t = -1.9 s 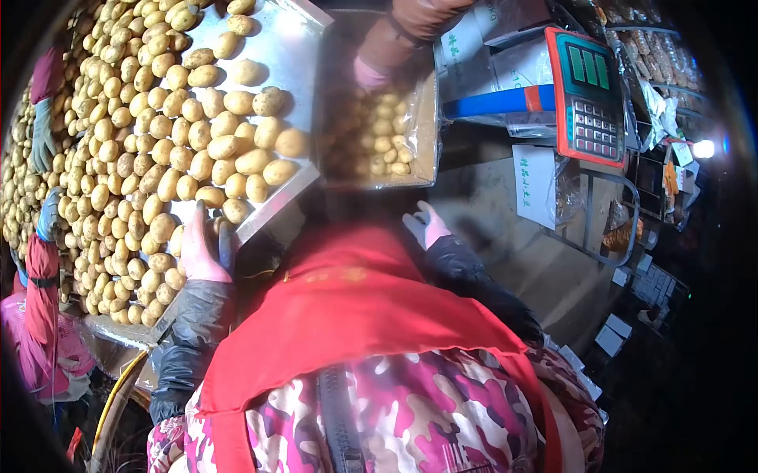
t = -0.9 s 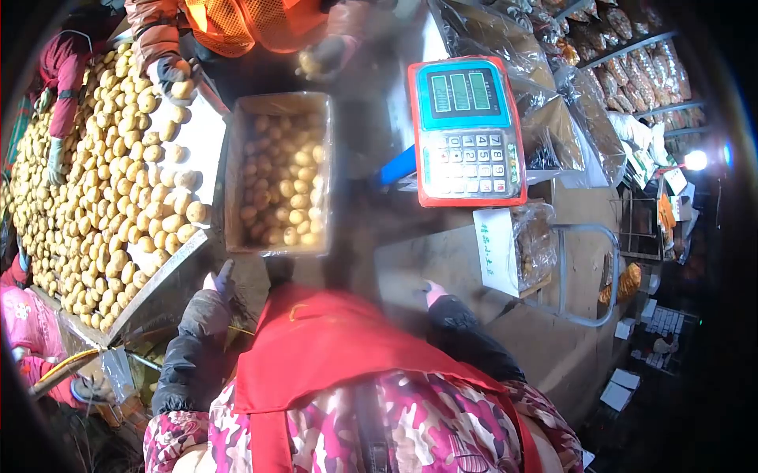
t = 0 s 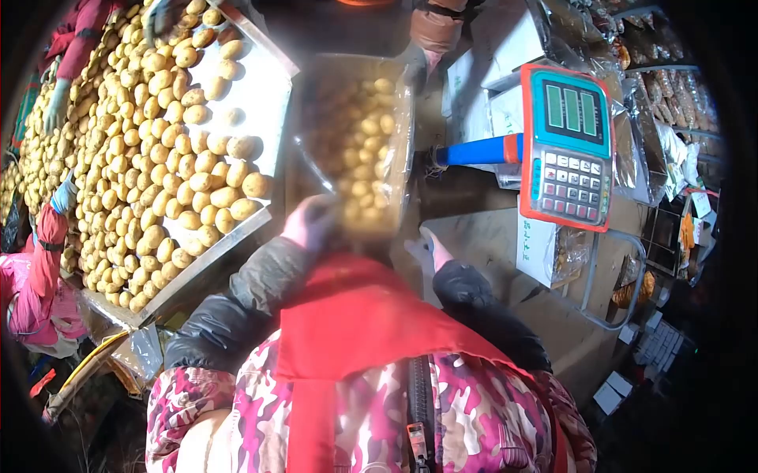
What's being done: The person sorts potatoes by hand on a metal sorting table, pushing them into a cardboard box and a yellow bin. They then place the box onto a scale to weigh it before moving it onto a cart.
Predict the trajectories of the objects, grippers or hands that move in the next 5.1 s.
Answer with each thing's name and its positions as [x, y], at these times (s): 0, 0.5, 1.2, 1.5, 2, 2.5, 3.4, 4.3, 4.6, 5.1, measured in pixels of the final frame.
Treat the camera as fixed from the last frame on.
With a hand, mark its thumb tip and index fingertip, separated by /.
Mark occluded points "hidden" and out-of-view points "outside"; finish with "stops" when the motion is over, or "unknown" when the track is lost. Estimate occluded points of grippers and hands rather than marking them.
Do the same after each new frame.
clear plastic box liner: [352, 154] [337, 146] [350, 126] [350, 124] [352, 113] [323, 124] stops
small yellow potato: hidden hidden hidden hidden hidden [344, 134] [351, 175] hidden hidden hidden
left hand: [341, 213]/[339, 201] [324, 244]/[337, 214] [335, 141]/[334, 121] [334, 159]/[339, 147] [331, 159]/[337, 150] [336, 123]/[352, 132] [340, 162]/[359, 165] [320, 145]/[333, 149] [336, 147]/[334, 143] [335, 110]/[323, 103]
right hand: [410, 245]/[416, 230] [361, 178]/[360, 182] [355, 223]/[354, 236] [356, 228]/[354, 234] [350, 240]/[348, 241] [361, 253]/[350, 249] [364, 151]/[352, 162] [406, 203]/[394, 221] [408, 222]/[396, 237] [429, 245]/[414, 251]

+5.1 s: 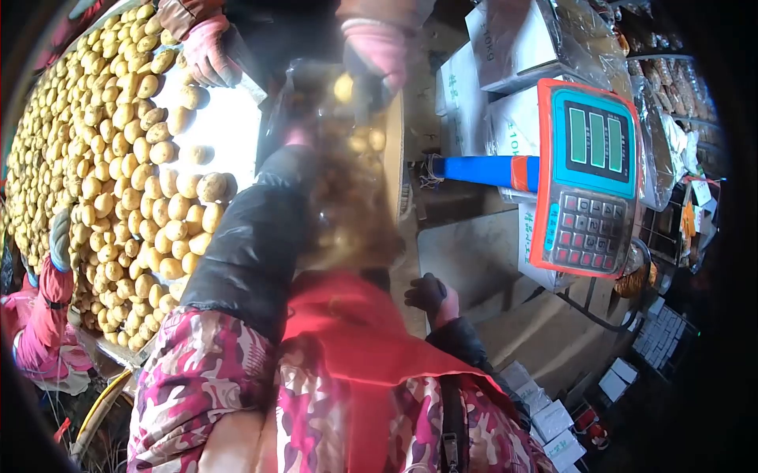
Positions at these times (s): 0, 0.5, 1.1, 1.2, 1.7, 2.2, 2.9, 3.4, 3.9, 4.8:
cardboard box of potatoes: [341, 166] [341, 166] [341, 166] [341, 166] [316, 184] [315, 184] [356, 168] [373, 173] [374, 172] [367, 190]
clear plastic box liner: [338, 160] [338, 160] [338, 160] [338, 160] [338, 160] [338, 160] [338, 160] [373, 173] [375, 182] [359, 182]
round yellow potato: hidden [327, 186] [279, 227] [268, 229] hidden hidden hidden hidden hidden hidden
left hand: [317, 129]/[303, 121] [298, 176]/[339, 177] [250, 218]/[290, 206] [243, 222]/[280, 212] [137, 292]/[145, 275] [279, 292]/[281, 285] [348, 272]/[344, 251] [323, 73]/[323, 28] [366, 168]/[371, 156] [306, 103]/[297, 101]
right hand: [428, 275]/[413, 280] [392, 210]/[391, 198] [274, 181]/[269, 205] [267, 185]/[257, 207] [330, 216]/[326, 236] [355, 270]/[361, 283] [351, 255]/[344, 261] [417, 268]/[406, 271] [400, 275]/[384, 284] [376, 263]/[377, 269]

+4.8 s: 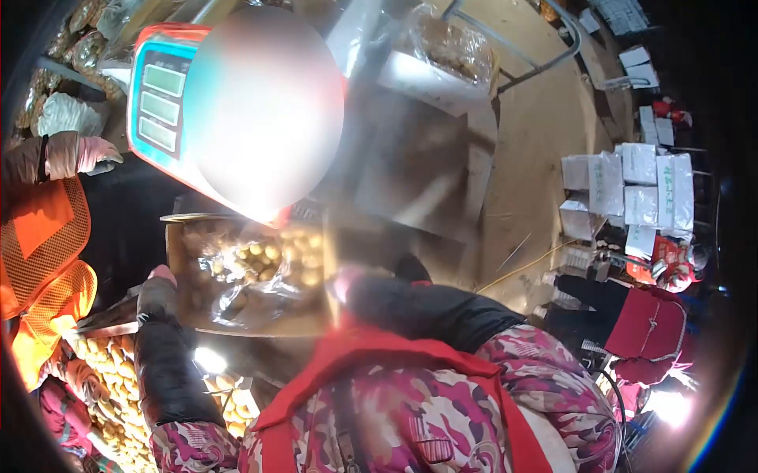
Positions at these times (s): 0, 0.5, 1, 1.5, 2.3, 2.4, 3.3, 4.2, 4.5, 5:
cardboard box of potatoes: [249, 272] [387, 247] [509, 205] [510, 173] [474, 41] [464, 38] [454, 60] [436, 42] stops
clear plastic box liner: [243, 272] [392, 245] [522, 201] [529, 163] [486, 17] [474, 12] [464, 31] [474, 26] stops
left hand: [171, 282]/[169, 286] [303, 282]/[295, 286] [458, 191]/[442, 192] [454, 117]/[444, 116] [400, 4]/[388, 4] outside [414, 6]/[403, 7] [426, 129]/[410, 135] [399, 214]/[391, 213] [341, 332]/[326, 324]
right hand: [325, 288]/[335, 287] [469, 234]/[474, 231] [558, 239]/[561, 242] [556, 227]/[556, 231] [546, 52]/[549, 58] [532, 47]/[538, 57] [519, 69]/[522, 74] [537, 148]/[534, 148] [676, 190]/[681, 172] outside

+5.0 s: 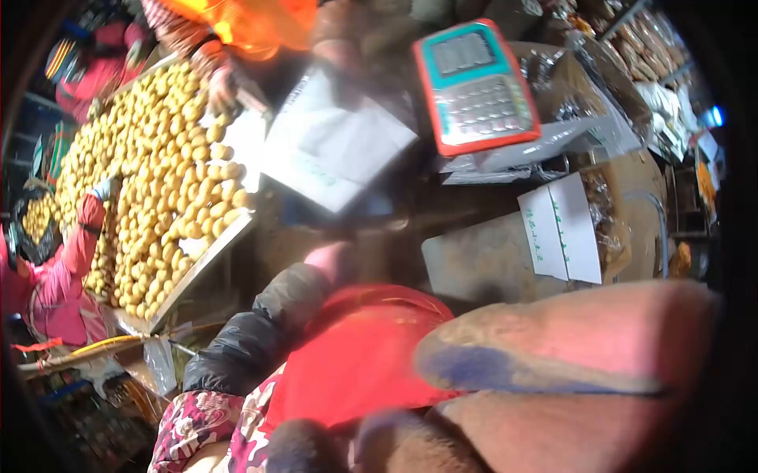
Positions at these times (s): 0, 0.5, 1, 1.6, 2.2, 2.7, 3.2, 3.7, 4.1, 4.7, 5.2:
brownish potato: hidden hidden hidden hidden hidden hidden hidden hidden [139, 284] [175, 392] hidden
left hand: [358, 261]/[354, 249] [203, 256]/[197, 239] [178, 285]/[166, 279] [177, 287]/[164, 278] [180, 299]/[167, 278] [167, 299]/[158, 280] [170, 295]/[163, 276] [128, 259]/[140, 247] [136, 281]/[137, 270] [171, 398]/[178, 387] [154, 351]/[156, 347]
right hand: [454, 382]/[451, 349] [109, 347]/[98, 312] [227, 234]/[226, 222] [208, 235]/[198, 209] [140, 239]/[134, 209] [166, 263]/[159, 255] [152, 204]/[154, 199] [128, 212]/[125, 199] [156, 222]/[155, 208] [137, 303]/[139, 300] [160, 286]/[156, 284]

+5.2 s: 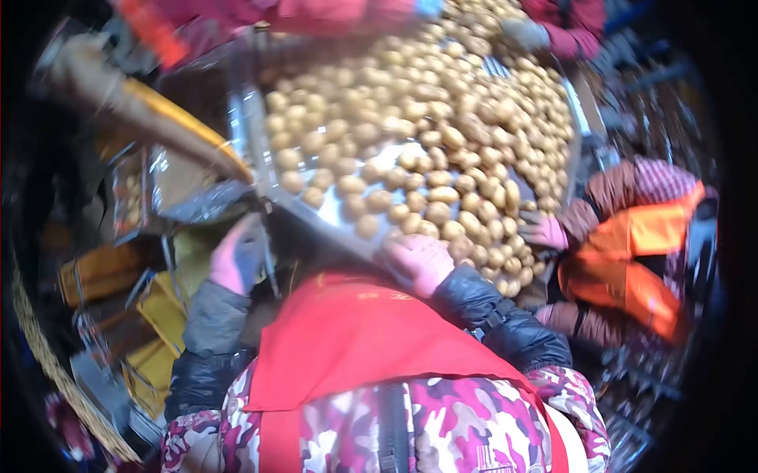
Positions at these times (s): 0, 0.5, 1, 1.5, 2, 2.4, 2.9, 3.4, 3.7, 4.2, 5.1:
left hand: [256, 241]/[252, 221] [457, 151]/[477, 124] [414, 246]/[433, 215] [384, 145]/[399, 116] [458, 179]/[468, 170] [457, 163]/[459, 174] [416, 212]/[425, 180] [387, 226]/[399, 187] [395, 225]/[406, 201] [400, 244]/[413, 228] [395, 245]/[406, 238]
right hand: [394, 266]/[392, 253] [444, 321]/[452, 305] [446, 249]/[446, 224] [447, 256]/[468, 230] [439, 288]/[450, 263] [454, 263]/[467, 241] [453, 284]/[459, 266] [493, 240]/[502, 229] [486, 241]/[493, 232] [493, 235]/[491, 232] [486, 266]/[502, 234]

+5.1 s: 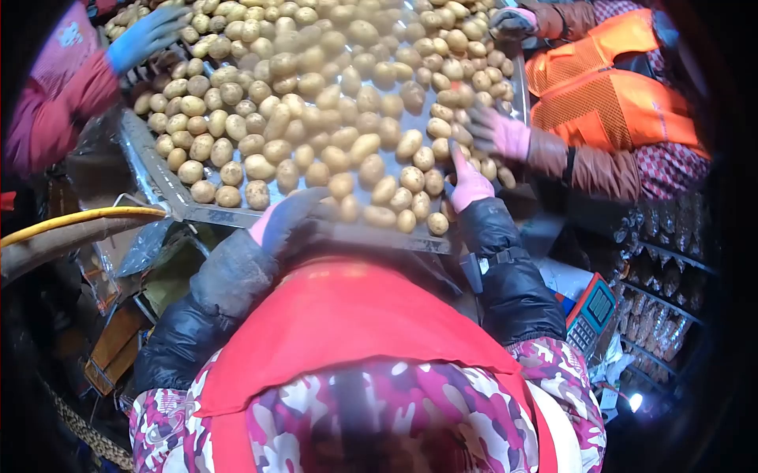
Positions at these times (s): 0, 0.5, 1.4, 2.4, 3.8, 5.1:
left hand: [312, 208]/[328, 193] [279, 237]/[287, 207] [355, 138]/[363, 98] [265, 158]/[276, 124] [292, 111]/[286, 77] [192, 188]/[203, 189]
right hand: [448, 186]/[454, 144] [306, 138]/[310, 108] [405, 164]/[427, 132] [339, 10]/outside [344, 187]/[324, 164] [270, 172]/[251, 147]

